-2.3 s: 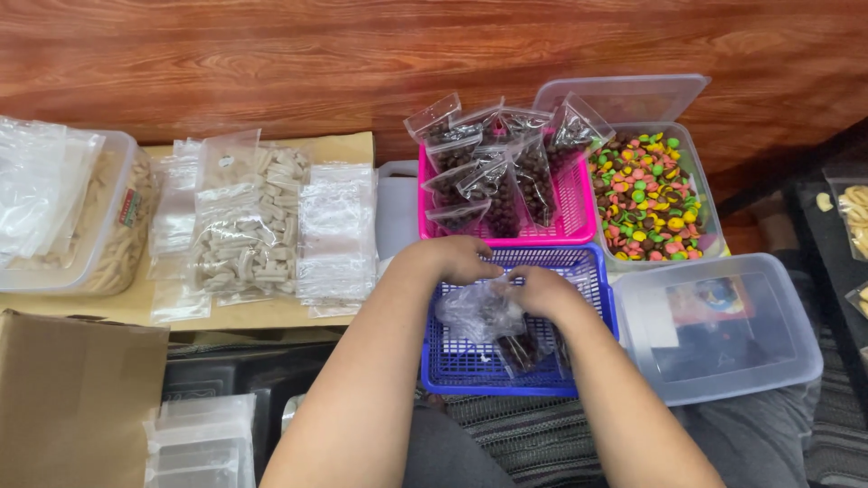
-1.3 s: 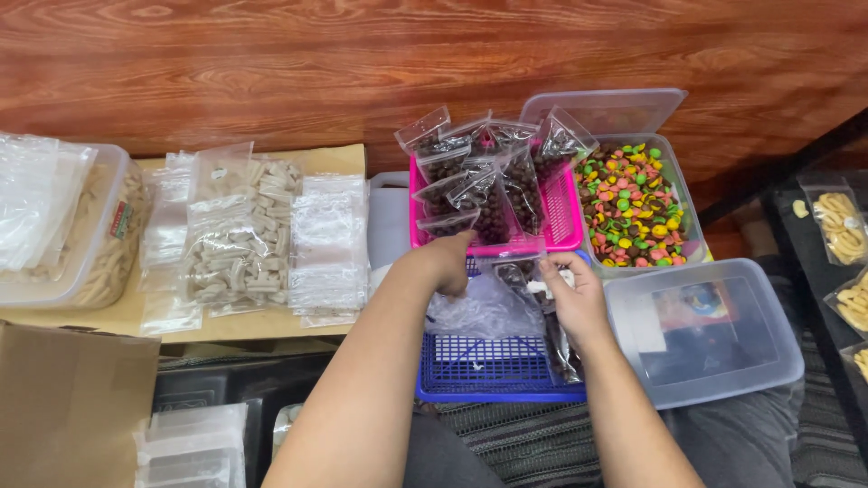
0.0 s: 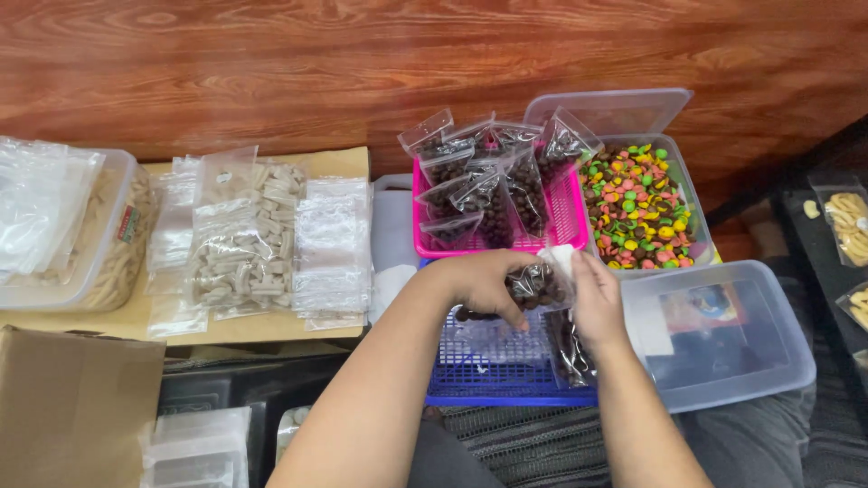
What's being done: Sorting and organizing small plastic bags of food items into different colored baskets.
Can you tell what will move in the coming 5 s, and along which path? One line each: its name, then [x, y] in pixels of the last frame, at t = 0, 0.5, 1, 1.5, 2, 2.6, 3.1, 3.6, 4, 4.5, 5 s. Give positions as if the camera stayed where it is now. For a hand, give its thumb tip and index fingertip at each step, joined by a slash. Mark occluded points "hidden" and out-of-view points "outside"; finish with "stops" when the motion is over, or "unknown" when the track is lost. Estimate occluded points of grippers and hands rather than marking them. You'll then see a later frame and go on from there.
clear bag of chocolate balls: [515, 290] [515, 294] [501, 293] [510, 256] [513, 287] [502, 284] [507, 269] [509, 250] [522, 282] [503, 282] [494, 286]
crumpled white tissue: [559, 263] [562, 284] [562, 291] [554, 267] [545, 239] [525, 255] [514, 248] [483, 294] [561, 225] [564, 252] [572, 295]
left hand: [524, 329]/[547, 279] [544, 324]/[531, 291] [544, 301]/[523, 275] [531, 215]/[530, 224] [531, 229]/[531, 241] [519, 226]/[527, 235] [512, 206]/[541, 251] [498, 193]/[531, 247] [537, 195]/[560, 237] [555, 289]/[547, 269] [529, 304]/[512, 280]
right hand: [575, 255]/[556, 253] [572, 267]/[552, 255] [578, 255]/[569, 283] [519, 285]/[522, 245] [556, 231]/[540, 219] [520, 258]/[517, 234] [510, 252]/[512, 220] [478, 309]/[469, 288] [559, 226]/[568, 207] [562, 249]/[553, 225] [543, 292]/[544, 255]

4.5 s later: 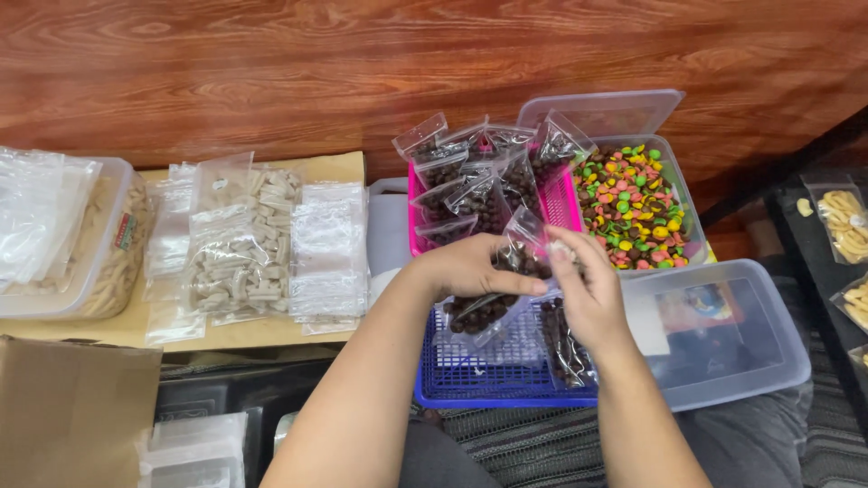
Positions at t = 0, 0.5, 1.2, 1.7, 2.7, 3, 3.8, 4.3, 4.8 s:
clear bag of chocolate balls: [498, 282] [488, 286] [497, 294] [495, 295] [550, 206] [542, 203] stops
clear bag of chocolate balls: [566, 343] [566, 343] [566, 343] [566, 343] [566, 343] [566, 343] [531, 330] [525, 285] [502, 282]
crumpled white tissue: [559, 252] [568, 294] [546, 300] [554, 320] [598, 178] [596, 220] [584, 265] [575, 298] [604, 257]
left hand: [550, 289]/[542, 269] [524, 304]/[508, 280] [545, 338]/[521, 306] [522, 327]/[500, 298] [515, 301]/[488, 274] [512, 297]/[486, 274] [512, 299]/[487, 278] [525, 298]/[506, 243] [538, 296]/[538, 256]
right hand: [557, 248]/[547, 225] [539, 291]/[539, 254] [544, 253]/[529, 244] [539, 280]/[536, 291] [586, 171]/[582, 149] [585, 209]/[583, 195] [511, 323]/[548, 278] [533, 282]/[546, 262] [618, 263]/[640, 229]

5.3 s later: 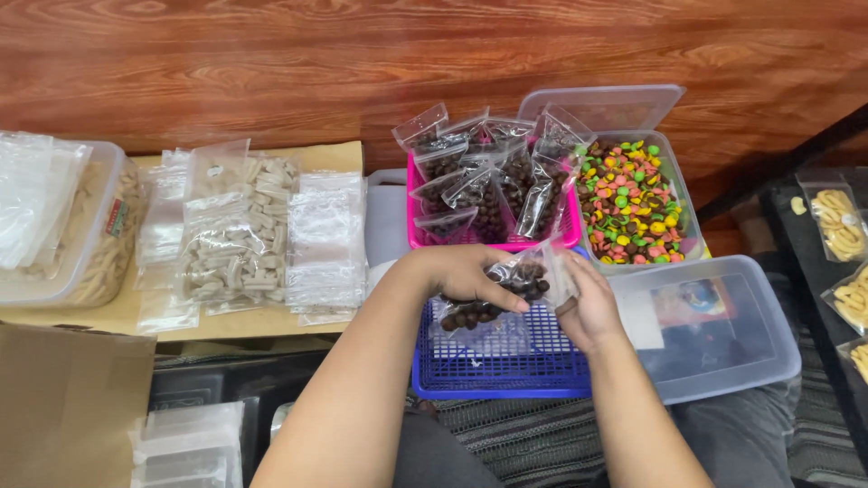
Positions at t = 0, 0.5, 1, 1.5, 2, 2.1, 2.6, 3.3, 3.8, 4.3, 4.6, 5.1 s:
clear bag of chocolate balls: [499, 290] [501, 290] [498, 282] [509, 249] [508, 240] [514, 239] [526, 231] [517, 271] [548, 257] [522, 217] [529, 237] [538, 299]
crumpled white tissue: [560, 278] [579, 275] [577, 287] [509, 277] [488, 308] [496, 293] [504, 298] [571, 257] [597, 257] [500, 284] [498, 289] [574, 240]
left hand: [530, 299]/[527, 283] [529, 297]/[522, 287] [526, 278]/[520, 267] [513, 206]/[517, 207] [501, 201]/[505, 198] [505, 203]/[509, 202] [521, 191]/[535, 193] [534, 228]/[541, 235] [548, 317]/[539, 202] [520, 182]/[535, 169] [515, 186]/[541, 195] [565, 218]/[567, 283]
right hand: [569, 257]/[560, 251] [545, 265]/[546, 276] [549, 271]/[556, 288] [504, 281]/[513, 240] [465, 317]/[457, 299] [485, 293]/[477, 279] [494, 296]/[486, 273] [560, 256]/[557, 229] [569, 229]/[572, 234] [499, 280]/[500, 239] [500, 280]/[499, 245] [586, 222]/[573, 213]

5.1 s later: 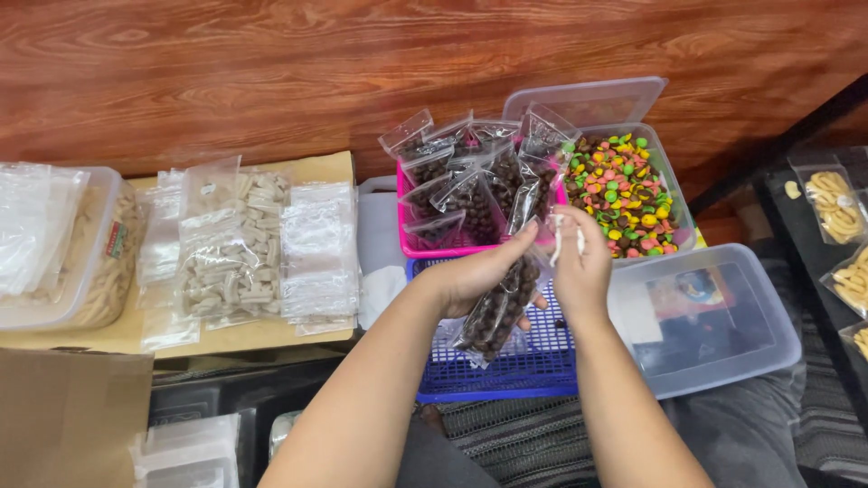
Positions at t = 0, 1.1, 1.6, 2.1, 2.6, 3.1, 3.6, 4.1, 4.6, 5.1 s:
clear bag of chocolate balls: [502, 301] [340, 169] [423, 210] [524, 263] [520, 277] [513, 297] [514, 296] [511, 295] [508, 294] [514, 286]
crumpled white tissue: [564, 237] hidden [375, 243] stops
left hand: [544, 217]/[555, 281] [340, 145]/[310, 118] [470, 200]/[391, 146] [572, 275]/[466, 209] [559, 454]/[526, 334] [555, 398]/[530, 353] [569, 402]/[534, 352] [569, 404]/[535, 353] [574, 410]/[539, 353] [572, 408]/[541, 362]
right hand: [572, 219]/[559, 211] [385, 280]/[378, 265] [438, 316]/[445, 302] [517, 300]/[521, 283] [521, 303]/[527, 288] [517, 317]/[522, 297] [517, 315]/[525, 293] [512, 318]/[523, 295] [512, 317]/[522, 296] [515, 311]/[522, 289]

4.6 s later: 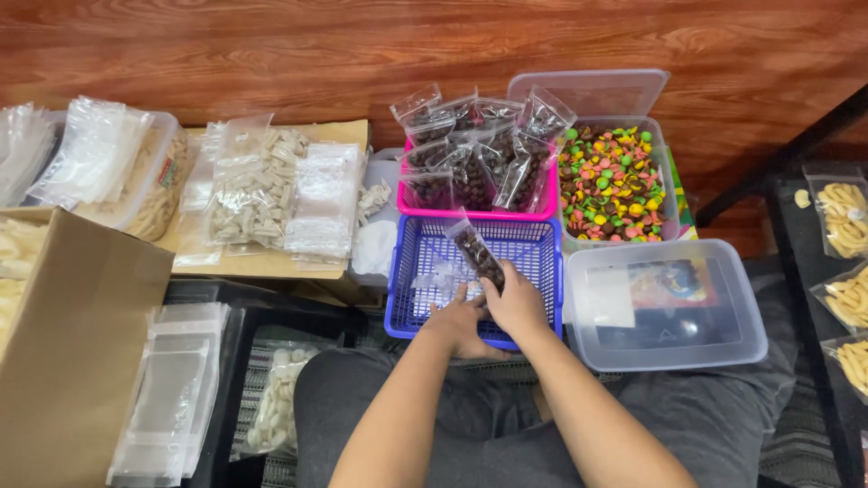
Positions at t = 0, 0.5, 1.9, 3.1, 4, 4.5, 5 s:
clear bag of chocolate balls: [521, 175] [521, 175] [521, 175] [522, 171] [477, 231] [468, 228] [459, 226]
clear bag of chocolate balls: [476, 253] [475, 240] [413, 213] [386, 199] stops
left hand: [510, 359]/[498, 313] [509, 357]/[497, 320] [501, 348]/[470, 328] [499, 351]/[477, 333] [498, 347]/[473, 327] [496, 346]/[471, 327] [496, 347]/[475, 333]
right hand: [482, 280]/[497, 264] [484, 273]/[496, 256] [432, 252]/[442, 234] [491, 203]/[524, 150] [457, 254]/[504, 210] [444, 255]/[500, 206] [525, 192]/[540, 171]

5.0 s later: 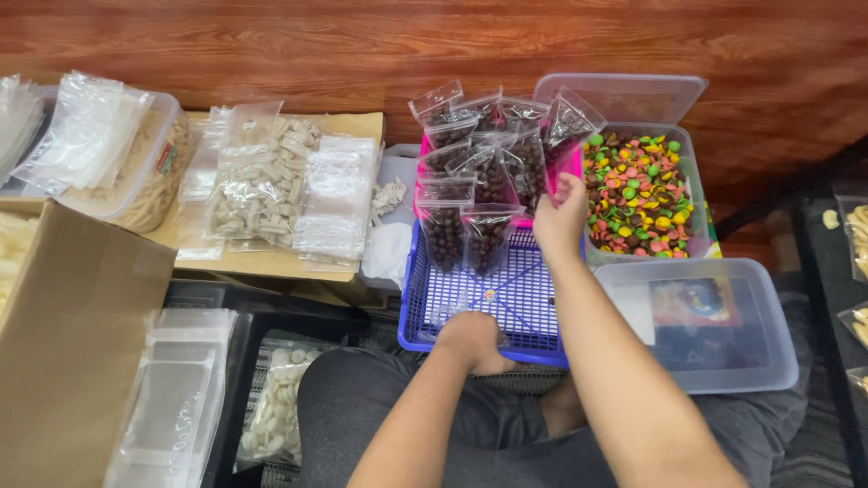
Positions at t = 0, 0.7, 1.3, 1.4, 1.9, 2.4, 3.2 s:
clear bag of chocolate balls: [528, 171] [523, 164] [598, 156] [603, 169] [447, 264] [438, 254] [439, 254]
left hand: [516, 364]/[491, 346] [517, 358]/[491, 344] [519, 364]/[492, 347] [517, 364]/[491, 346] [520, 362]/[501, 329] [513, 364]/[495, 331] [520, 365]/[488, 352]
right hand: [545, 199]/[562, 177] [513, 205]/[553, 159] [554, 187]/[611, 156] [541, 201]/[606, 173] [434, 296]/[464, 256] [448, 280]/[459, 259] [472, 278]/[486, 265]

